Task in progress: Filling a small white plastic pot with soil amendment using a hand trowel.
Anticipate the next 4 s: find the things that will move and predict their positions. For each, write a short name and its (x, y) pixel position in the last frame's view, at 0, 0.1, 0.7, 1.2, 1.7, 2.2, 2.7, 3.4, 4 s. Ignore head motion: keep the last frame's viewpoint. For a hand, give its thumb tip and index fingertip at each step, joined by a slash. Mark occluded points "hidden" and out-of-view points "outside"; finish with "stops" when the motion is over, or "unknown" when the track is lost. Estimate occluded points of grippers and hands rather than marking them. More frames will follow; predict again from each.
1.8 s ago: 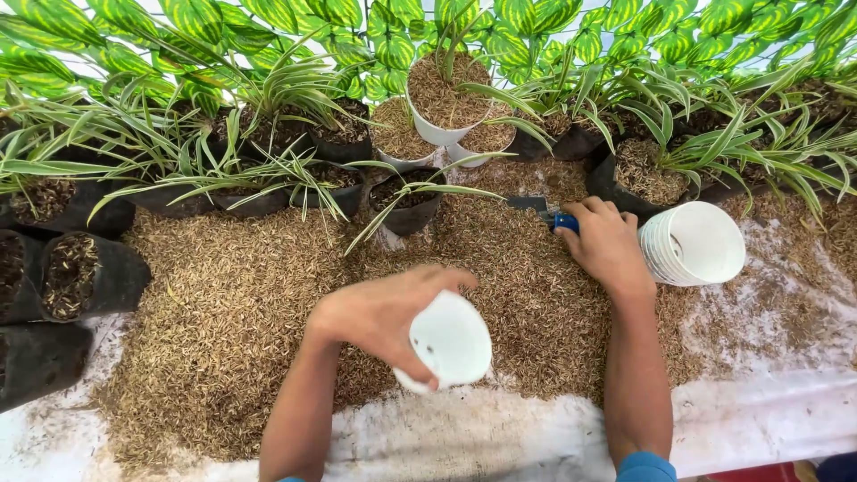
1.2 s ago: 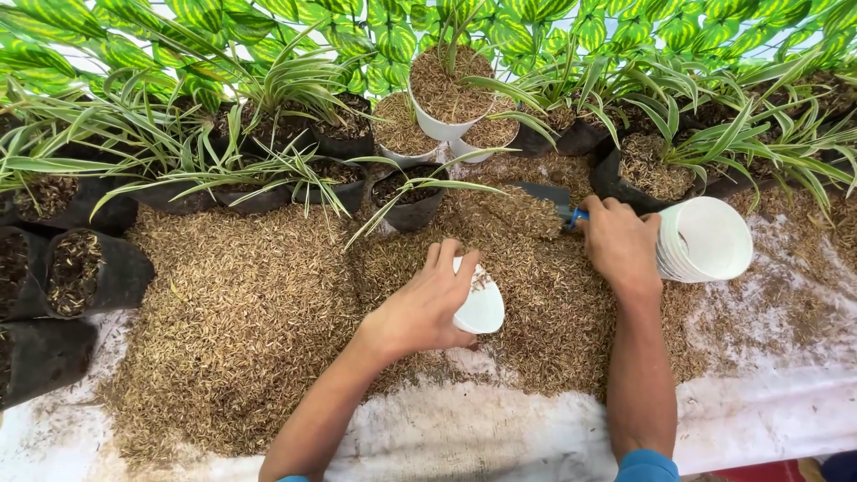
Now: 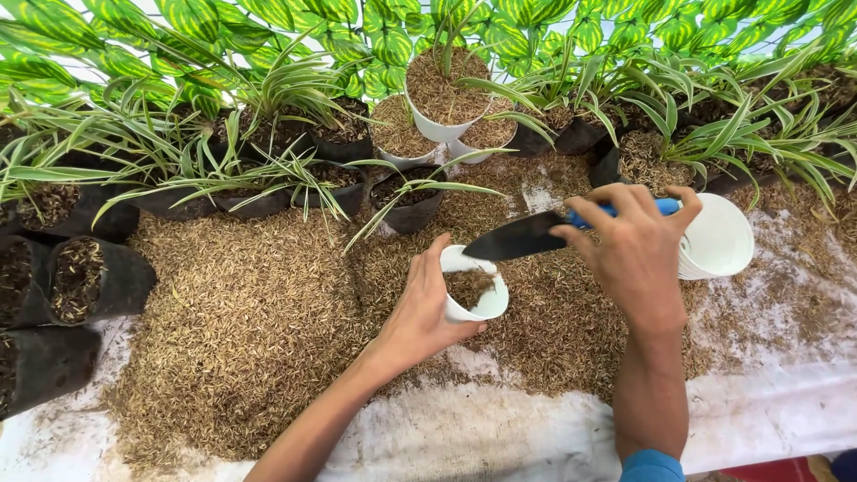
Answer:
small white plastic pot: (470, 284) (467, 285) (468, 286) (469, 284) (466, 270) (466, 271) (468, 263) stops
hand trowel with blue handle: (556, 228) (583, 215) (556, 218) (569, 220) (611, 219) (540, 225) (566, 226) (502, 248) (499, 246)
left hand: (480, 329)/(445, 235) (476, 328)/(442, 234) (477, 333)/(445, 242) (478, 328)/(444, 240) (473, 313)/(437, 232) (497, 318)/(439, 232) (486, 308)/(442, 225) (417, 255)/(420, 254) (422, 251)/(426, 250)
right hand: (561, 224)/(570, 205) (585, 212)/(601, 196) (566, 216)/(568, 208) (580, 223)/(582, 211) (618, 212)/(615, 227) (546, 222)/(547, 213) (570, 230)/(577, 211) (508, 248)/(504, 246) (497, 248)/(495, 247)

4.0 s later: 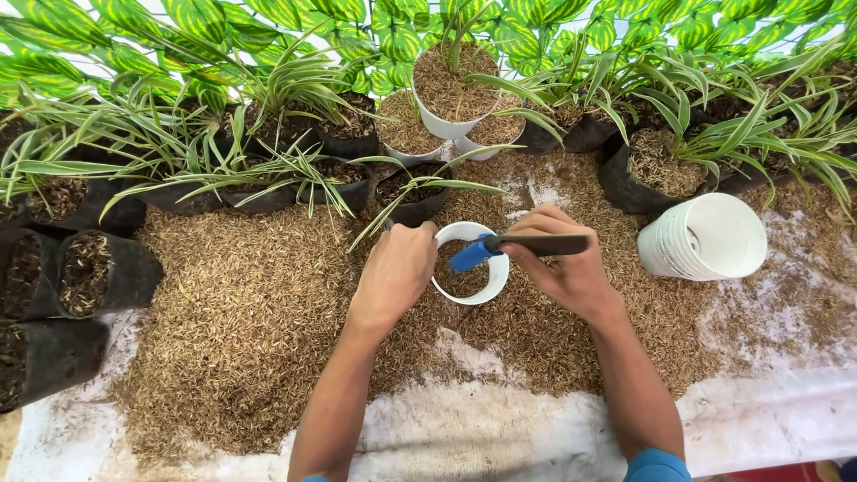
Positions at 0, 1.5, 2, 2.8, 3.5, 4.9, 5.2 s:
small white plastic pot: (469, 262) (466, 261) (468, 260) (468, 260) (467, 263) (401, 225) (404, 226)
hand trowel with blue handle: (506, 245) (511, 252) (509, 242) (493, 250) (495, 266) (512, 391) (507, 344)
left hand: (427, 248)/(432, 247) (429, 245)/(433, 222) (430, 248)/(436, 225) (430, 246)/(436, 224) (429, 246)/(438, 223) (356, 211)/(358, 190) (361, 211)/(363, 192)
right hand: (503, 246)/(502, 245) (509, 254)/(514, 263) (512, 243)/(514, 253) (488, 251)/(483, 252) (490, 269)/(486, 273) (537, 412)/(507, 385) (524, 360)/(504, 321)

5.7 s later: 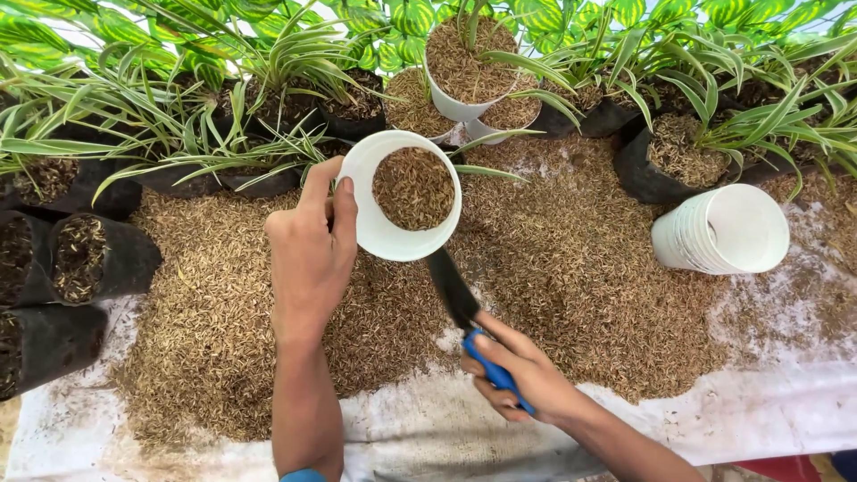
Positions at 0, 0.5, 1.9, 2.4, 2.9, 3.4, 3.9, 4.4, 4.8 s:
small white plastic pot: (399, 195) (404, 197) (409, 197) (402, 198) (406, 200) (405, 198) (411, 201) (411, 206) (417, 218)
hand trowel with blue handle: (469, 321) (447, 315) (415, 298) (468, 296) (492, 217) (503, 212) (474, 271) (509, 289) (501, 301)
left hand: (348, 184)/(349, 163) (355, 186)/(356, 165) (352, 181)/(364, 173) (355, 187)/(355, 167) (352, 186)/(363, 176) (351, 185)/(362, 176) (356, 188)/(364, 178) (365, 195)/(365, 175) (373, 203)/(374, 184)
right hand: (476, 343)/(458, 290) (447, 338)/(446, 285) (419, 314)/(406, 273) (471, 318)/(471, 269) (502, 234)/(492, 207) (514, 227)/(502, 205) (478, 282)/(472, 249) (513, 318)/(513, 266) (506, 326)/(505, 278)

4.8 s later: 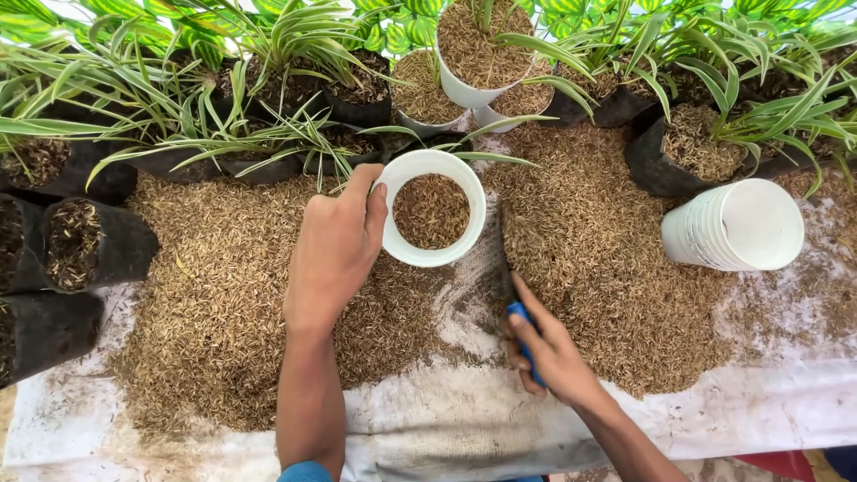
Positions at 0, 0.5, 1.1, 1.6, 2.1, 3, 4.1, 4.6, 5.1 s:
small white plastic pot: (428, 209) (463, 246) (447, 241) (438, 246) (434, 257) (432, 259) (435, 259) (448, 253) (475, 236)
hand trowel with blue handle: (510, 295) (610, 275) (552, 336) (604, 296) (513, 272) (494, 229) (509, 212) (512, 234) (629, 219)
left hand: (383, 192)/(384, 172) (429, 220)/(428, 227) (407, 217)/(408, 222) (398, 221)/(402, 230) (394, 233)/(401, 238) (389, 233)/(404, 235) (392, 233)/(404, 238) (410, 238)/(418, 226) (471, 289)/(445, 193)
right hand: (515, 320)/(515, 271) (624, 310)/(600, 258) (566, 357)/(552, 342) (620, 319)/(608, 313) (525, 300)/(523, 279) (509, 239)/(497, 232) (519, 224)/(507, 215) (521, 264)/(520, 242) (628, 246)/(657, 215)

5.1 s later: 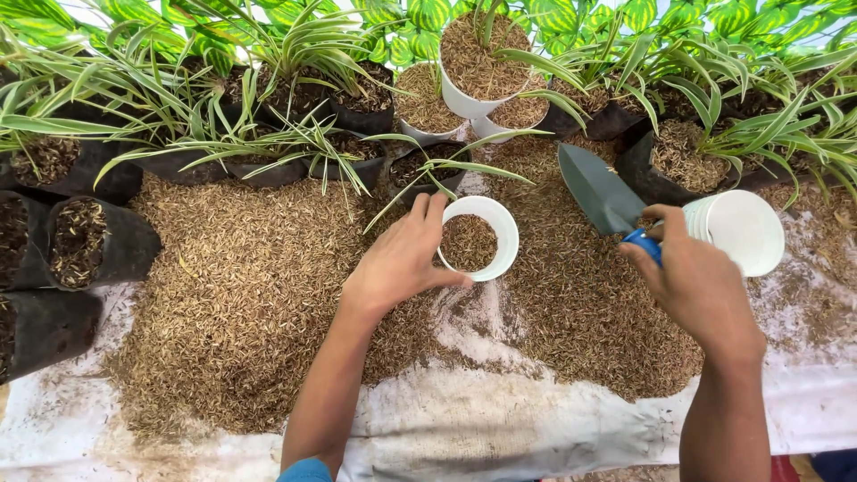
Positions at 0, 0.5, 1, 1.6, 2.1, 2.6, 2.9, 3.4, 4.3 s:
hand trowel with blue handle: (621, 224) (681, 193) (671, 195) (623, 181) (602, 190) (613, 194) (581, 197) (649, 185) (592, 192)
left hand: (471, 290)/(447, 197) (468, 276)/(451, 181) (466, 286)/(442, 212) (471, 277)/(448, 204) (466, 279)/(449, 217) (469, 285)/(449, 192) (474, 283)/(459, 193) stops
right hand: (620, 249)/(647, 221) (702, 219)/(690, 186) (668, 195)/(686, 183) (627, 173)/(622, 174) (596, 193)/(603, 182) (613, 189)/(619, 187) (578, 195)/(585, 179) (648, 170)/(653, 182) (595, 192)/(592, 185)

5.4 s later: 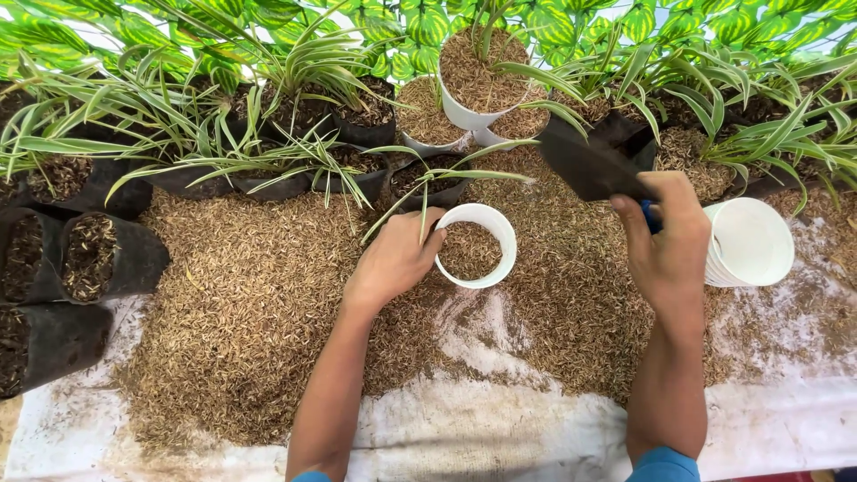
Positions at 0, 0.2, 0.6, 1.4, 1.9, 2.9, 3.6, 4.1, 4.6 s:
hand trowel with blue handle: (629, 187) (595, 215) (543, 232) (525, 230) (529, 257) (653, 196) (579, 200) (524, 181) (523, 198)
right hand: (621, 194)/(631, 182) (586, 220)/(589, 199) (535, 229)/(539, 231) (518, 228)/(520, 235) (518, 261)/(519, 260) (657, 204)/(665, 193) (590, 217)/(582, 200) (533, 203)/(531, 182) (542, 219)/(533, 202)

